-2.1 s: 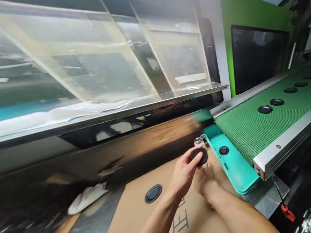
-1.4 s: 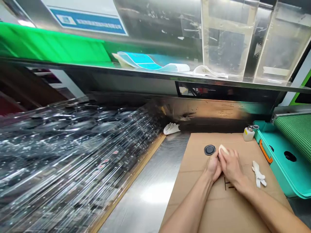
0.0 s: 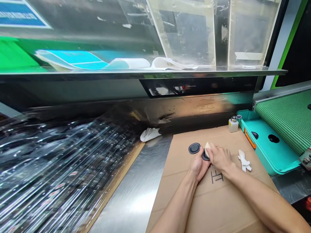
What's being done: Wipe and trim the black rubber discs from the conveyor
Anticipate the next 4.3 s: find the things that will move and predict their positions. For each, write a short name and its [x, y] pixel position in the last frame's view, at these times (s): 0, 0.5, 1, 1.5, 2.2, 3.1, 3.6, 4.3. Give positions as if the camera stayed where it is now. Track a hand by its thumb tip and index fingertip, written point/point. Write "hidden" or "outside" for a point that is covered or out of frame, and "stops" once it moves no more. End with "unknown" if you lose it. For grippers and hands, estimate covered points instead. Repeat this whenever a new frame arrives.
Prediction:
black rubber disc: [206, 155] [207, 153] [208, 152] [208, 153] [208, 153] [206, 151] [204, 149] [207, 154]
cream half-round sponge: [207, 148] [211, 146] [214, 143] [212, 144] [215, 152] [205, 155] [232, 140] [233, 141]
left hand: [204, 146]/[212, 146] [204, 147]/[210, 145] [202, 147]/[208, 145] [203, 147]/[210, 145] [204, 147]/[211, 146] [202, 148]/[209, 145] [198, 145]/[205, 142] [206, 146]/[211, 143]
right hand: [208, 148]/[210, 146] [210, 150]/[211, 147] [212, 148]/[213, 145] [211, 148]/[213, 143] [213, 151]/[212, 151] [208, 151]/[206, 145] [235, 142]/[241, 141] [208, 150]/[204, 148]

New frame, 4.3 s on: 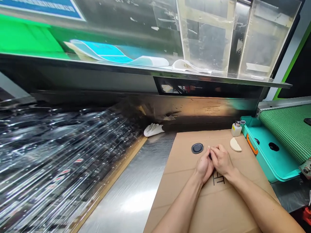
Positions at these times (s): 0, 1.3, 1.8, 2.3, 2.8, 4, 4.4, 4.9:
black rubber disc: [210, 155] [213, 152] [211, 152] [209, 153] [204, 154] [212, 158] [214, 161] [214, 163]
white cloth-wrapped trimming tool: [253, 164] [253, 164] [253, 164] [253, 164] [253, 164] [222, 155] [221, 157] [223, 156]
left hand: [210, 148]/[215, 145] [208, 150]/[215, 147] [208, 150]/[216, 147] [205, 149]/[210, 144] [200, 149]/[210, 149] [208, 145]/[219, 155] [213, 149]/[219, 161] [215, 150]/[219, 161]
right hand: [212, 151]/[208, 149] [213, 157]/[211, 158] [210, 160]/[208, 161] [228, 145]/[230, 147] [228, 147]/[229, 146] [217, 153]/[216, 154] [217, 154]/[216, 155] [218, 155]/[218, 158]

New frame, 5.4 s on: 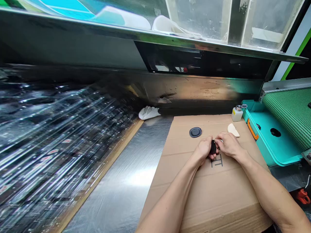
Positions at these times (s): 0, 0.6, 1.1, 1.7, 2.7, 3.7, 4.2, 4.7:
black rubber disc: [213, 147] [213, 147] [214, 148] [213, 147] [209, 137] [205, 136] stops
cream half-round sponge: [233, 130] [233, 130] [233, 130] [233, 130] [219, 130] [227, 130] stops
left hand: [213, 136]/[218, 146] [212, 137]/[218, 145] [213, 137]/[218, 147] [212, 137]/[218, 146] [204, 132]/[210, 131] [198, 131]/[205, 129] [197, 130]/[204, 129] [200, 131]/[206, 128]
right hand: [217, 140]/[216, 143] [218, 141]/[217, 144] [218, 140]/[217, 144] [216, 140]/[216, 144] [219, 139]/[217, 135] outside unknown

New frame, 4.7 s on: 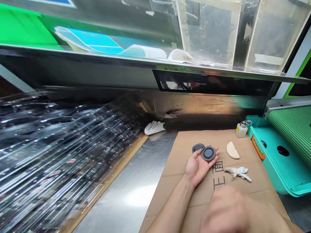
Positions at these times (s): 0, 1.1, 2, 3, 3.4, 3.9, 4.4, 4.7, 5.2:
black rubber disc: [208, 153] [216, 165] [204, 156] [212, 154] [213, 157] [209, 155] [216, 156] [214, 156] [209, 156]
cream half-round sponge: [232, 151] [232, 151] [230, 151] [209, 163] [220, 159] [229, 150] [236, 154] [236, 154] [230, 152]
white cloth-wrapped trimming tool: [238, 172] [220, 160] [239, 180] [239, 180] [239, 180] [239, 180] [223, 154] [219, 155] [241, 173]
left hand: [204, 149]/[211, 145] [215, 150]/[221, 165] [202, 150]/[211, 150] [209, 150]/[217, 148] [210, 151]/[215, 150] [204, 150]/[211, 147] [213, 151]/[216, 149] [211, 151]/[217, 149] [204, 149]/[212, 148]
right hand: outside [220, 157]/[219, 160] [226, 151]/[229, 145] [212, 165]/[208, 159] [219, 165]/[217, 163] [228, 155]/[228, 152] [219, 155]/[217, 155] [216, 157]/[217, 159] [225, 154]/[229, 158]

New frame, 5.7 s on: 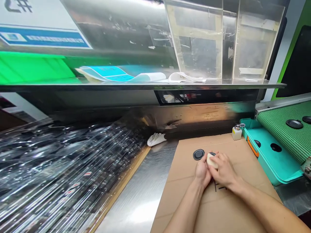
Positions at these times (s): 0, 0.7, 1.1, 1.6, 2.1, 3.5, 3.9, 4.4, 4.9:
black rubber disc: [212, 156] [208, 159] [210, 156] [214, 158] [207, 158] [203, 153] [195, 163] [199, 161] [202, 162]
cream half-round sponge: [211, 161] [231, 148] [232, 147] [232, 147] [231, 148] stops
left hand: [208, 153]/[212, 151] [204, 154]/[210, 149] [213, 159]/[204, 146] [220, 162]/[207, 145] [208, 155]/[207, 153] [207, 154]/[205, 146] [200, 168]/[199, 162] [193, 158]/[203, 156] [196, 158]/[205, 156]
right hand: [213, 162]/[211, 158] [229, 149]/[230, 147] [230, 148]/[231, 146] [230, 147]/[231, 145] [229, 150]/[230, 147] stops

